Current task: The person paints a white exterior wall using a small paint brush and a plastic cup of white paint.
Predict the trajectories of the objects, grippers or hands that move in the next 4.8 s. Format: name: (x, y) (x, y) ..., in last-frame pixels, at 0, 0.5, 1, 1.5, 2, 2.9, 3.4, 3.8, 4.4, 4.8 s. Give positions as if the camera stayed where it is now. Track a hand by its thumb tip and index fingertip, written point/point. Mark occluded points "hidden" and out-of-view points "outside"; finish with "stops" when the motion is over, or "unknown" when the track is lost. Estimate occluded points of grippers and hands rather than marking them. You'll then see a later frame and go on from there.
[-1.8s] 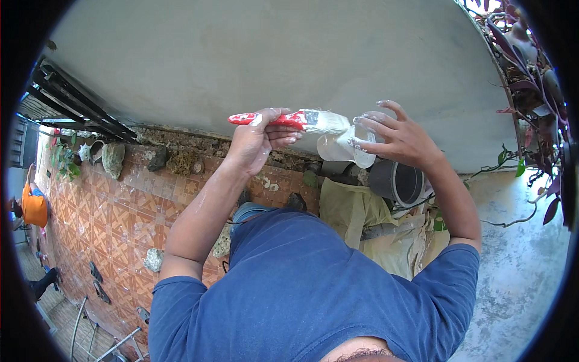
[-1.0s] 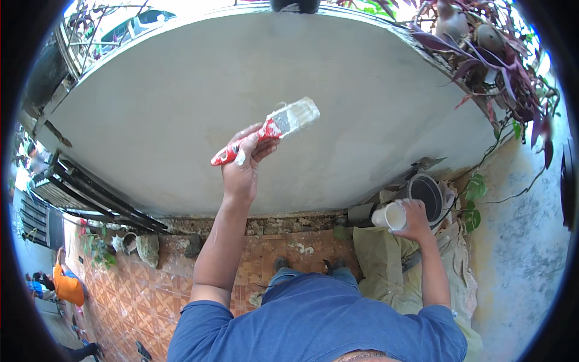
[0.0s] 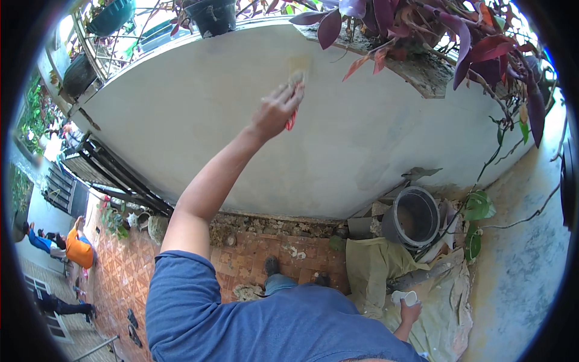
red-handled paint brush: (295, 92) (293, 72) (321, 81) (319, 107) (303, 132) (216, 100) (183, 90) (208, 151) (220, 168) (251, 186)
plastic cup of white paint: (405, 298) (409, 294) (407, 297) (412, 292) (420, 253) (347, 194) (315, 166) (292, 162) (274, 182) (274, 184)
left hand: (293, 104)/(300, 90) (292, 76)/(299, 61) (324, 88)/(334, 74) (322, 106)/(326, 97) (300, 134)/(305, 125) (216, 110)/(216, 102) (182, 95)/(184, 89) (206, 154)/(209, 149) (220, 163)/(224, 163) (254, 184)/(253, 181)
right hand: (401, 301)/(416, 301) (405, 297)/(420, 297) (404, 300)/(418, 300) (408, 296)/(424, 292) (416, 258)/(439, 245) (339, 198)/(377, 176) (307, 168)/(349, 150) (282, 165)/(322, 141) (263, 194)/(282, 168) (263, 195)/(283, 168)

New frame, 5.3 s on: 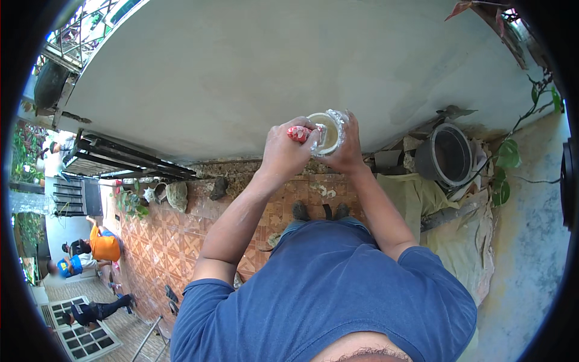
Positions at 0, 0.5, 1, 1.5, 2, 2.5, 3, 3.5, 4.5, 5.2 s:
red-handled paint brush: (309, 135) (291, 149) (214, 144) (203, 113) (162, 85) (215, 112) (196, 83) (177, 69) (147, 39) (199, 59)
plastic cup of white paint: (323, 134) (323, 138) (329, 123) (382, 122) (403, 148) (416, 139) (430, 146) (435, 155) stops
left hand: (315, 133)/(313, 130) (278, 147)/(283, 144) (203, 155)/(207, 146) (196, 114)/(199, 111) (156, 93)/(160, 87) (208, 113)/(211, 111) (190, 93)/(191, 89) (168, 72)/(171, 69) (142, 46)/(144, 41) (194, 63)/(196, 62)
right hand: (311, 151)/(329, 116) (315, 154)/(330, 118) (327, 139)/(341, 105) (377, 125)/(404, 110) (399, 147)/(429, 139) (413, 139)/(442, 132) (428, 144)/(455, 142) (433, 152)/(460, 151) stops

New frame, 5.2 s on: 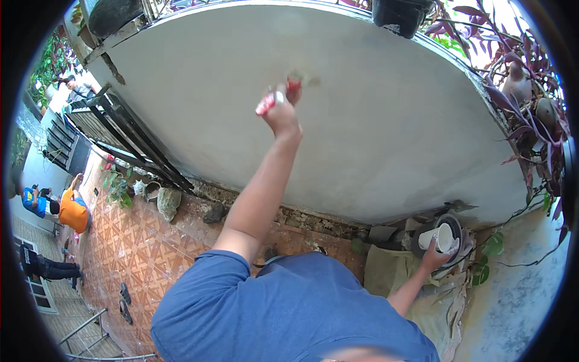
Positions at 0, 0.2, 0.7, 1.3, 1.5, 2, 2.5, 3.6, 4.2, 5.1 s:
red-handled paint brush: (289, 90) (289, 54) (294, 114) (299, 165) (301, 126) (306, 129) (308, 102) (348, 200) (301, 161) (295, 133)
plastic cup of white paint: (437, 238) (438, 241) (437, 240) (435, 240) (435, 245) (436, 246) (437, 240) (367, 205) (401, 213) (427, 223)
left hand: (281, 91)/(284, 91) (277, 53)/(279, 50) (287, 111)/(288, 109) (295, 159)/(298, 158) (293, 121)/(298, 121) (299, 132)/(299, 127) (296, 105)/(299, 97) (344, 195)/(346, 193) (294, 159)/(294, 153) (289, 135)/(288, 134)
right hand: (436, 237)/(457, 239) (436, 241)/(458, 242) (435, 240)/(458, 240) (433, 240)/(455, 240) (433, 245)/(455, 246) (434, 246)/(456, 247) (430, 240)/(453, 237) (355, 217)/(380, 191) (392, 221)/(421, 205) (422, 226)/(448, 219)

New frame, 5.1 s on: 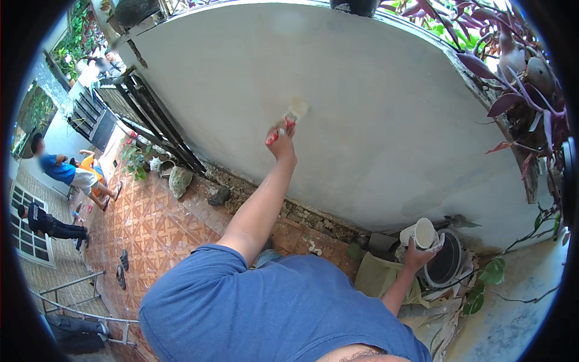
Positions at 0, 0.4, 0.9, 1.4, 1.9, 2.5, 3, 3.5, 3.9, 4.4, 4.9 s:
red-handled paint brush: (289, 122) (285, 76) (287, 109) (291, 58) (292, 134) (280, 69) (277, 86) (274, 107) (256, 69) (293, 122) (292, 52)
plastic cup of white paint: (419, 234) (417, 231) (422, 239) (423, 238) (423, 245) (422, 237) (427, 246) (427, 243) (428, 245) (423, 251) (423, 251)
left hand: (282, 123)/(282, 122) (278, 73)/(276, 73) (281, 112)/(282, 108) (284, 58)/(286, 53) (285, 131)/(285, 129) (271, 70)/(274, 67) (269, 82)/(269, 83) (269, 109)/(271, 107) (249, 66)/(252, 65) (285, 118)/(288, 117) (285, 56)/(287, 51)
right hand: (413, 236)/(442, 233) (412, 234)/(441, 231) (418, 241)/(446, 239) (418, 241)/(446, 238) (418, 248)/(447, 246) (418, 240)/(446, 238) (424, 248)/(452, 248) (422, 244)/(451, 245) (424, 247)/(452, 246) (419, 253)/(447, 253) (418, 253)/(447, 255)

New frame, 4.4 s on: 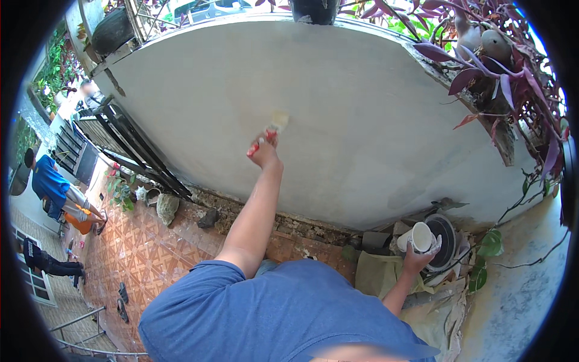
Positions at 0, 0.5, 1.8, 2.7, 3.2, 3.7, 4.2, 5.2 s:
red-handled paint brush: (270, 135) (261, 68) (281, 90) (311, 76) (300, 130) (274, 169) (294, 180) (237, 177)
plastic cup of white paint: (415, 238) (415, 238) (419, 241) (413, 237) (411, 237) (405, 234) (342, 200) (332, 211)
left hand: (261, 132)/(264, 130) (254, 72)/(256, 68) (274, 85)/(275, 82) (301, 76)/(303, 72) (292, 127)/(292, 127) (270, 162)/(270, 160) (290, 172)/(294, 173) (226, 175)/(234, 172)
right hand: (411, 241)/(439, 235) (410, 241)/(439, 237) (414, 243)/(443, 239) (408, 242)/(438, 236) (405, 242)/(434, 234) (397, 239)/(426, 228) (329, 208)/(357, 189) (321, 219)/(362, 205)

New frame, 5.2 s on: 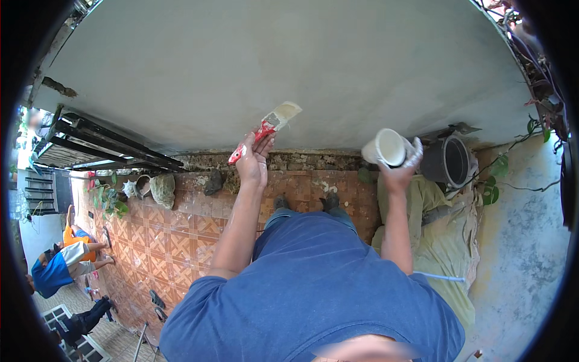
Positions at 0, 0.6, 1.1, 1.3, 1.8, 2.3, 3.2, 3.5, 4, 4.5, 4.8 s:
red-handled paint brush: (265, 132) (292, 94) (288, 114) (286, 91) (290, 91) (263, 91) (268, 100) (258, 67) (246, 67) (239, 58) (245, 70)
plastic cup of white paint: (385, 148) (452, 235) (465, 226) (468, 225) (465, 227) (461, 224) (458, 211) (459, 210) (454, 209) (454, 202) (454, 208)
left hand: (252, 133)/(257, 127) (287, 92)/(287, 90) (284, 108)/(285, 108) (278, 90)/(279, 86) (282, 87)/(282, 83) (256, 89)/(256, 87) (261, 95)/(263, 93) (251, 65)/(250, 62) (237, 66)/(241, 62) (230, 65)/(231, 63) (233, 74)/(237, 72)
right hand: (376, 158)/(415, 140) (448, 237)/(474, 244) (462, 225)/(487, 233) (465, 226)/(488, 235) (461, 227)/(485, 235) (458, 224)/(481, 232) (456, 211)/(481, 217) (456, 212)/(482, 217) (451, 209)/(476, 216) (451, 201)/(476, 211) (452, 207)/(475, 213)

